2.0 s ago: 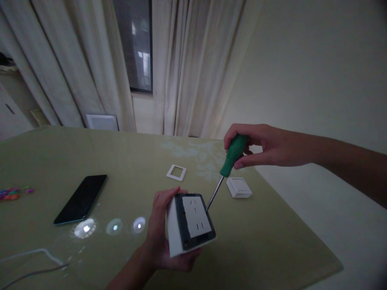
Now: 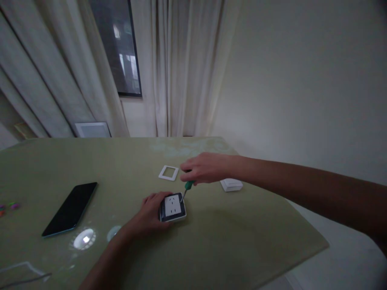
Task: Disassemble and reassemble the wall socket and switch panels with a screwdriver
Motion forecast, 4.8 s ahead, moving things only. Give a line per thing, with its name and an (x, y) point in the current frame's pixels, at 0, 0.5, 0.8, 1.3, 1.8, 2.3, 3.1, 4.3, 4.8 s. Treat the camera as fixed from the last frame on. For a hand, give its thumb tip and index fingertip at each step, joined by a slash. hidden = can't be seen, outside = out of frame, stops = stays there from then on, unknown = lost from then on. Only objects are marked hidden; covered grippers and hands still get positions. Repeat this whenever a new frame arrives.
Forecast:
green-handled screwdriver: (189, 185) (200, 182) (201, 178) (197, 183) (200, 185) (200, 185) (200, 185) (200, 185) (208, 175)
wall socket box: (173, 207) (174, 210) (178, 214) (178, 214) (178, 214) (177, 215) (178, 215) (179, 214) (187, 206)
white square cover frame: (169, 172) (169, 172) (169, 172) (173, 177) (172, 196) (178, 214) (178, 214) (180, 213) (188, 205)
left hand: (168, 221)/(173, 195) (172, 224)/(173, 197) (169, 186)/(168, 178) (161, 188)/(165, 180) (168, 207)/(165, 208) (170, 231)/(174, 203) (168, 234)/(172, 204) (171, 233)/(173, 201) (178, 221)/(180, 195)
right hand: (194, 185)/(186, 182) (201, 185)/(208, 177) (204, 181)/(206, 180) (198, 186)/(199, 185) (181, 221)/(185, 182) (183, 233)/(176, 201) (181, 237)/(177, 203) (185, 226)/(182, 195) (211, 176)/(211, 174)

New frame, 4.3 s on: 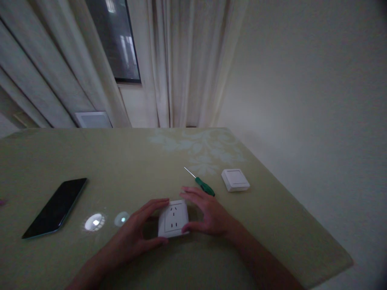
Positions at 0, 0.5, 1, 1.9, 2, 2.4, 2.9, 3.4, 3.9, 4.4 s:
green-handled screwdriver: (200, 182) (210, 173) (259, 159) (184, 192) (183, 193) (183, 198) (184, 196) (208, 178) (211, 183) (271, 164)
wall socket box: (174, 219) (184, 209) (221, 180) (228, 180) stops
white square cover frame: (174, 218) (184, 209) (222, 179) (229, 178) stops
left hand: (164, 238)/(168, 203) (173, 224)/(177, 195) (216, 190)/(214, 170) (153, 190)/(154, 181) (163, 198)/(168, 185) (171, 209)/(179, 191) (171, 210)/(182, 194) (172, 209)/(179, 193) (171, 209)/(178, 194) (173, 205)/(179, 193)
right hand: (180, 233)/(179, 194) (213, 175)/(213, 172) (273, 161)/(260, 168) (189, 201)/(183, 189) (188, 202)/(183, 191) (187, 210)/(182, 195) (190, 208)/(184, 200) (209, 188)/(204, 174) (211, 190)/(208, 188) (271, 166)/(268, 162)

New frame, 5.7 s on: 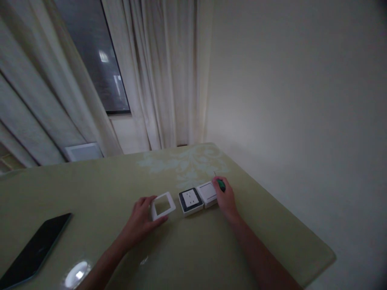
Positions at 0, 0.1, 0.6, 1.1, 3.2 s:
green-handled screwdriver: (220, 183) (216, 184) (202, 191) (202, 191) (143, 205)
wall socket box: (190, 201) (185, 204) (165, 213) (166, 213) (153, 245)
white square cover frame: (162, 206) (155, 217) (143, 256) (127, 203) (114, 199)
white light switch box: (207, 194) (203, 196) (188, 205) (189, 205) (173, 194)
left hand: (165, 215)/(160, 199) (155, 228)/(152, 209) (143, 271)/(143, 238) (131, 207)/(123, 198) (151, 261)/(158, 227)
right hand: (214, 179)/(214, 180) (210, 180)/(210, 182) (196, 190)/(196, 189) (195, 192)/(196, 188) (130, 205)/(142, 210)

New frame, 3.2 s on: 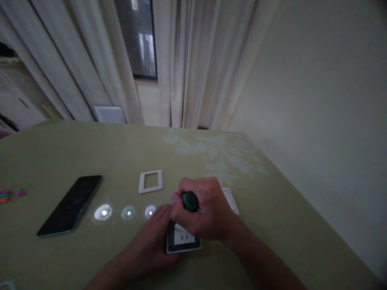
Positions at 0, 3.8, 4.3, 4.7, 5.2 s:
green-handled screwdriver: (187, 201) hidden (176, 214) (181, 214) (183, 203)
right hand: (172, 198)/(186, 208) (168, 228)/(168, 224) (169, 224)/(152, 192) (170, 222)/(152, 194) (167, 209)/(163, 187)

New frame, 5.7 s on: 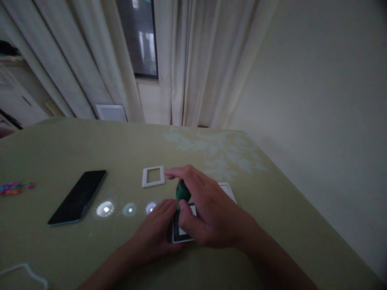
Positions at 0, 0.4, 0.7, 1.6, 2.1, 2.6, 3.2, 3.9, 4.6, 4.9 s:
green-handled screwdriver: (182, 194) (178, 194) (184, 201) (184, 193) (199, 186) (195, 188) (196, 194) (196, 196) stops
left hand: (180, 236)/(184, 215) (175, 216)/(179, 211) (180, 212)/(175, 218) (181, 221)/(178, 198) (181, 238)/(188, 205) (177, 237)/(184, 203) stops
right hand: (176, 203)/(163, 178) (175, 202)/(157, 181) (169, 206)/(157, 176) (169, 202)/(164, 175) (189, 183)/(185, 162) (185, 190)/(178, 171) (186, 197)/(177, 180) (189, 199)/(179, 183) (185, 199)/(191, 192) (192, 198)/(190, 188)

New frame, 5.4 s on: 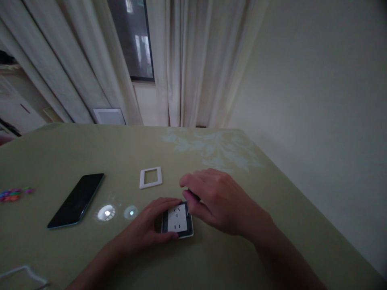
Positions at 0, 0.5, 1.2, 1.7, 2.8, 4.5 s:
left hand: (174, 235)/(179, 203) (175, 235)/(180, 203) (174, 236)/(179, 203) (175, 236)/(179, 203) (195, 210)/(197, 214) (194, 212)/(186, 216)
right hand: (184, 195)/(184, 192) (184, 192)/(188, 188) (187, 189)/(192, 191) (186, 196)/(190, 191) (182, 193)/(171, 177) (177, 197)/(173, 179)

